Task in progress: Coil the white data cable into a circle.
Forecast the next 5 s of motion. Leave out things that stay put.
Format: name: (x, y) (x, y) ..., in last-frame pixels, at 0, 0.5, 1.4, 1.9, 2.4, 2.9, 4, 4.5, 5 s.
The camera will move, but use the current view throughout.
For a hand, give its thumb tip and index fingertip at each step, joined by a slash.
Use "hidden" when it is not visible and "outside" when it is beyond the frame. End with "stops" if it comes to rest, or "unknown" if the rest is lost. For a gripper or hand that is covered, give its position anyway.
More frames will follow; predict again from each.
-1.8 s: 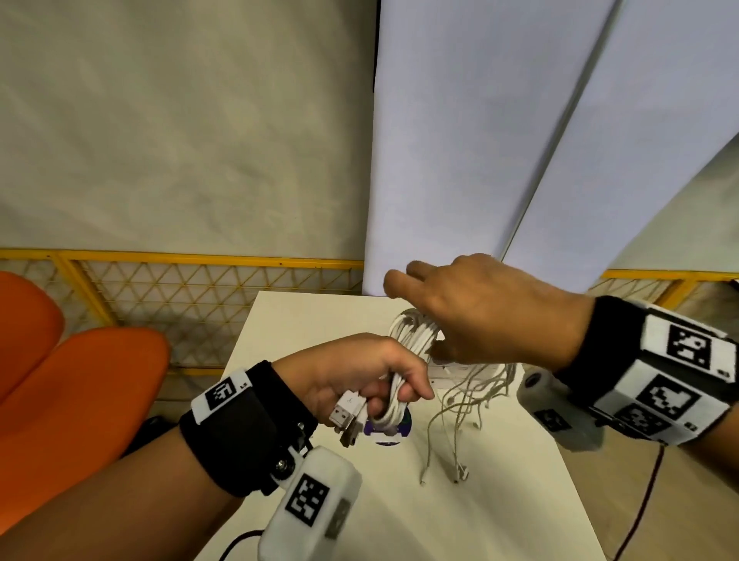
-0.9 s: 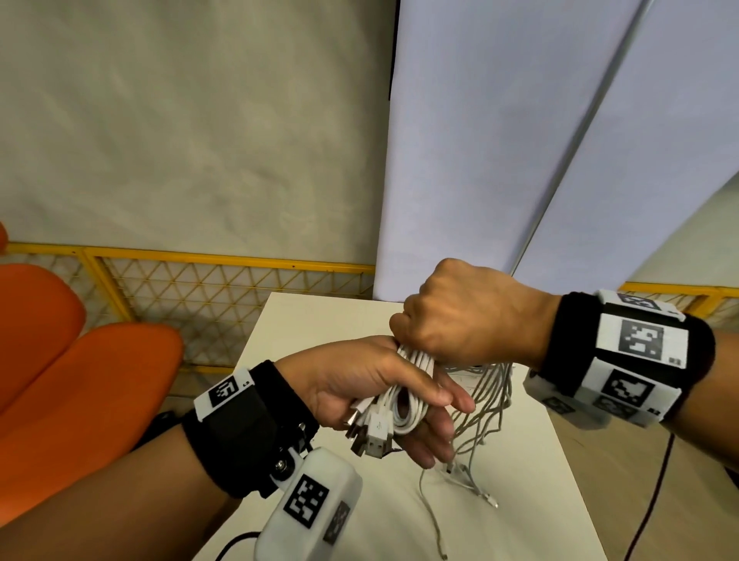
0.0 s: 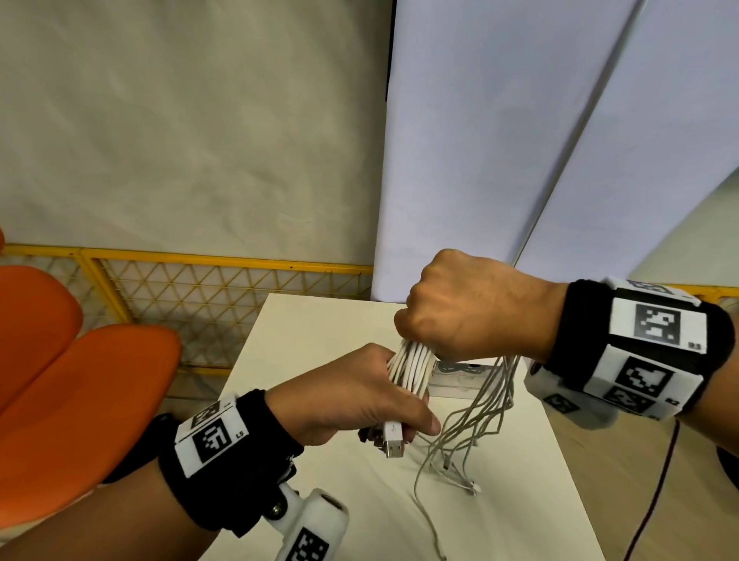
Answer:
bundle of white data cables: (411, 370) (400, 385) (468, 410) (390, 308) (369, 302) (388, 341) (361, 343) (349, 337) (380, 361)
left hand: (437, 428)/(421, 418) (445, 422)/(423, 402) (416, 375)/(388, 383) (414, 323)/(377, 356) (395, 289)/(408, 332) (380, 257)/(402, 328) (403, 361)/(403, 334) (396, 342)/(383, 338) (431, 378)/(409, 386)
right hand: (439, 319)/(446, 324) (440, 346)/(445, 348) (391, 332)/(399, 329) (394, 307)/(402, 328) (400, 268)/(385, 307) (400, 254)/(376, 285) (369, 288)/(339, 277) (372, 290)/(397, 249) (342, 272)/(347, 299)

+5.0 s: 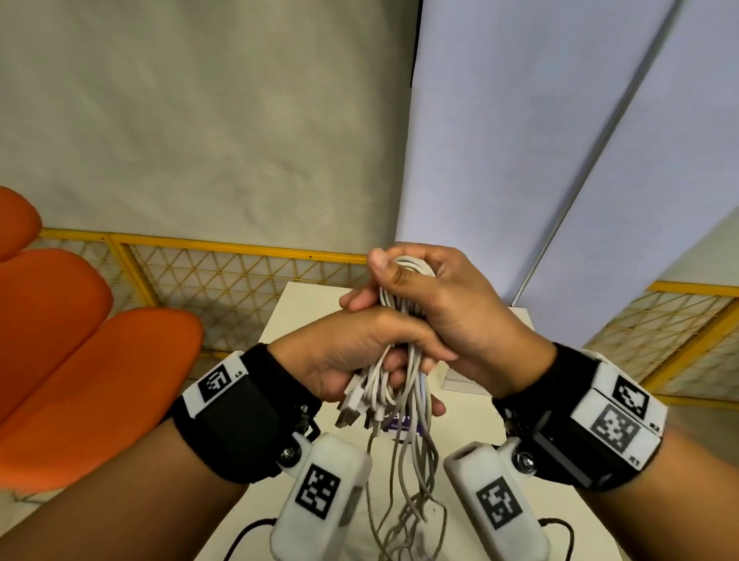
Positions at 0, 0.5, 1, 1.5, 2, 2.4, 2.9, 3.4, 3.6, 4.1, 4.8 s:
bundle of white data cables: (402, 353) (403, 349) (398, 374) (400, 357) (368, 310) (342, 310) (369, 324) (413, 355) (405, 361) (405, 392) (413, 399)
left hand: (453, 372)/(430, 379) (442, 370)/(451, 375) (448, 375)/(436, 379) (441, 366)/(438, 379) (420, 313)/(431, 312) (380, 269)/(404, 275) (418, 319)/(427, 331) (444, 411)/(419, 395) (435, 417)/(414, 401) (449, 427)/(413, 427) (460, 372)/(414, 431)
right hand: (365, 260)/(369, 289) (364, 237)/(395, 275) (383, 229)/(430, 284) (368, 214)/(418, 272) (423, 253)/(393, 277) (367, 377)/(414, 397) (429, 398)/(484, 393) (431, 379)/(487, 361) (420, 382)/(466, 361) (440, 350)/(454, 339) (448, 347)/(461, 341)

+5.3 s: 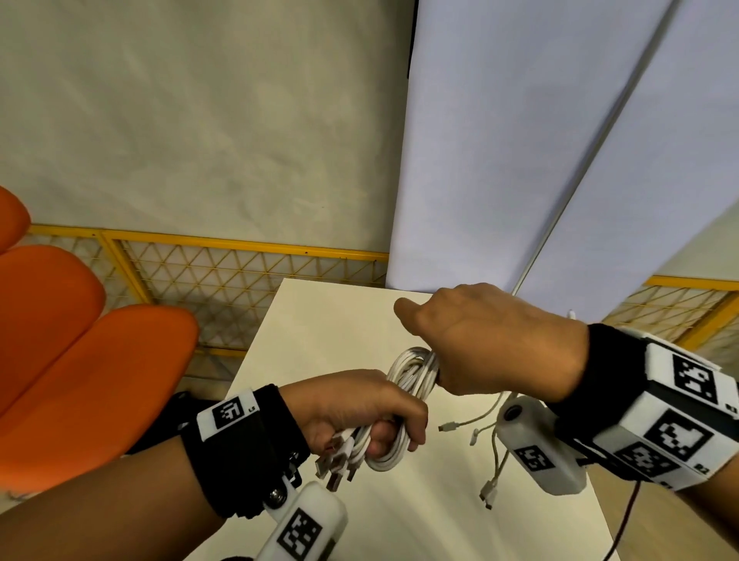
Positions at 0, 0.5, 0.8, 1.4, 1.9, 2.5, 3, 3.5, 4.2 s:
bundle of white data cables: (402, 399) (377, 431) (380, 433) (390, 414) (384, 412) (375, 422) (380, 428) (381, 431) (373, 380)
left hand: (418, 441)/(410, 448) (425, 437)/(404, 430) (442, 438)/(429, 447) (444, 407)/(438, 420) (440, 415)/(442, 404) (439, 422)/(421, 422) (438, 435)/(414, 441) (434, 443)/(450, 453) (422, 401)/(386, 389)
right hand: (441, 344)/(424, 320) (414, 371)/(418, 371) (427, 373)/(432, 369) (420, 348)/(428, 346) (414, 352)/(419, 351) (409, 364)/(412, 363) (402, 361)/(408, 362) (408, 383)/(413, 381) (399, 350)/(403, 338)

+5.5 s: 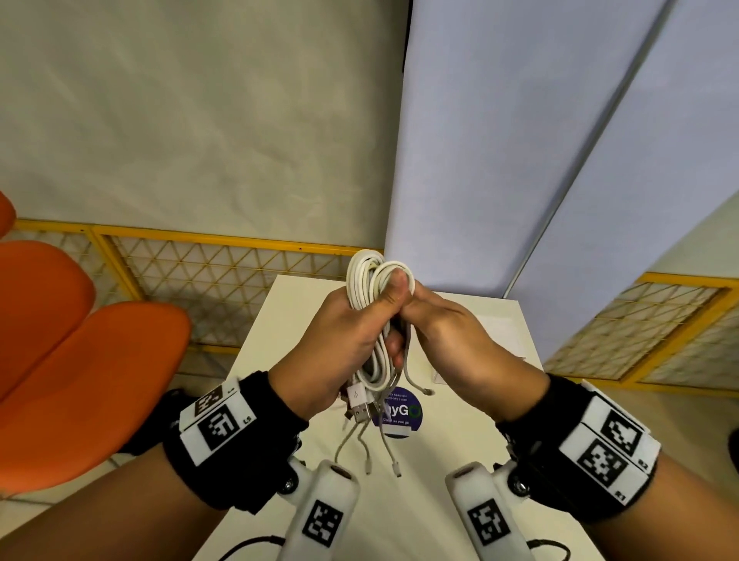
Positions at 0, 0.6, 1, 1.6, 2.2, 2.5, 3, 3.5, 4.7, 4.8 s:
bundle of white data cables: (374, 324) (359, 341) (361, 337) (392, 354) (403, 319) (409, 329) (400, 317) (401, 306) (367, 319) (372, 325)
left hand: (402, 274)/(402, 339) (420, 364)/(400, 362) (410, 344)/(395, 338) (431, 367)/(436, 362) (444, 373)/(452, 331) (447, 392)/(452, 378) (444, 360)/(440, 362) (446, 339)/(431, 346) (415, 329)/(392, 348) (428, 344)/(392, 359)
right hand: (391, 282)/(367, 293) (377, 303)/(347, 309) (375, 291)/(397, 259) (348, 305)/(362, 299) (356, 270)/(374, 274) (362, 277)/(381, 280) (352, 254)/(380, 259) (369, 226)/(378, 238) (404, 389)/(449, 392) (414, 395)/(451, 390)

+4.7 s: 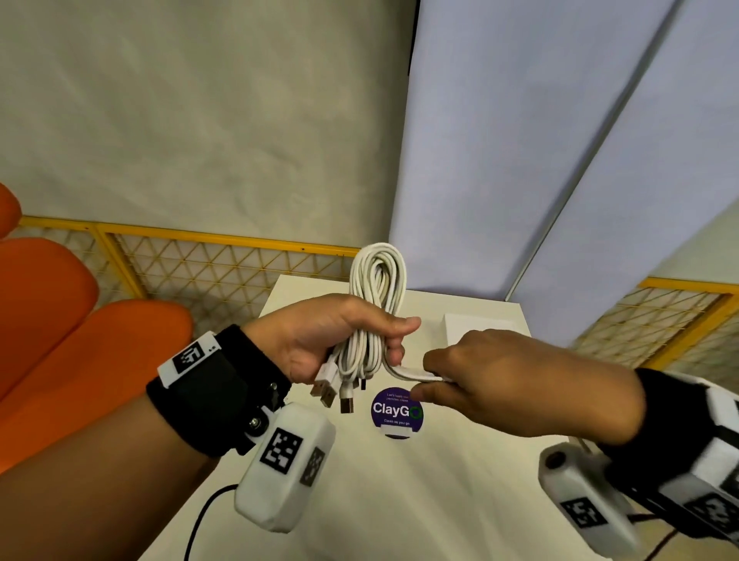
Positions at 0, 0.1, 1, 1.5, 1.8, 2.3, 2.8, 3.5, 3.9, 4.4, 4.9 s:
bundle of white data cables: (372, 318) (377, 324) (404, 367) (400, 365) (393, 349) (386, 340) (374, 342) (388, 403) (391, 404) (380, 410) (364, 342)
left hand: (420, 328)/(397, 346) (432, 343)/(397, 357) (435, 435)/(427, 414) (423, 419)/(410, 414) (429, 388)/(416, 388) (434, 355)/(421, 356) (418, 359)/(401, 374) (446, 411)/(448, 422) (443, 422)/(464, 411) (454, 398)/(414, 392) (416, 335)/(391, 352)
right hand: (408, 387)/(453, 391) (417, 394)/(454, 389) (417, 420)/(462, 401) (444, 368)/(488, 340) (434, 314)/(466, 289) (425, 290)/(454, 288) (423, 305)/(439, 307) (414, 334)/(415, 338) (411, 330)/(411, 333) (401, 327)/(404, 332) (406, 314)/(386, 267)

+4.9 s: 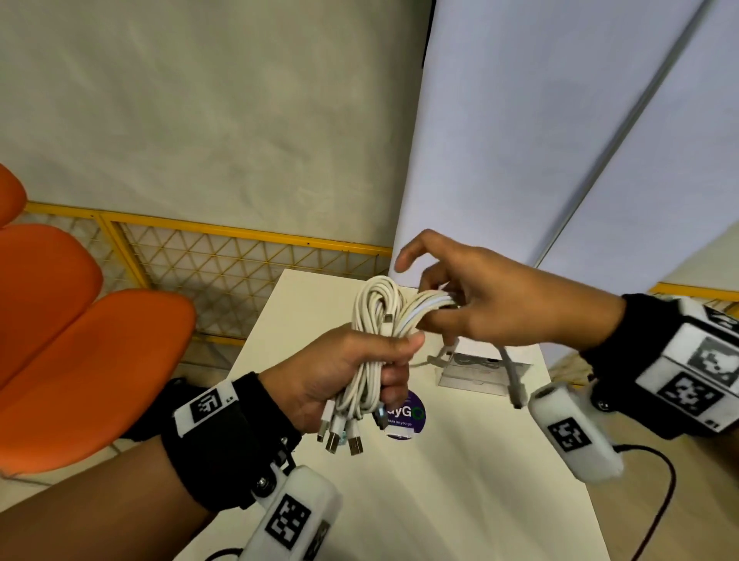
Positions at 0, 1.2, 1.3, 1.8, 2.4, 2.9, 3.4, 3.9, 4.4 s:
bundle of white data cables: (372, 347) (379, 329) (376, 331) (387, 329) (405, 331) (407, 337) (399, 344) (402, 344) (355, 346)
left hand: (426, 342)/(400, 359) (438, 341)/(419, 343) (427, 350)/(417, 349) (425, 310)/(436, 290) (377, 353)/(401, 329) (436, 380)/(444, 359) (441, 385)/(446, 353) (440, 384)/(438, 377) (407, 336)/(385, 327)
right hand: (416, 319)/(397, 270) (416, 264)/(378, 273) (411, 270)/(381, 277) (351, 299)/(374, 253) (378, 312)/(371, 283) (386, 311)/(383, 279) (369, 322)/(371, 291) (360, 302)/(379, 286) (426, 340)/(400, 271)

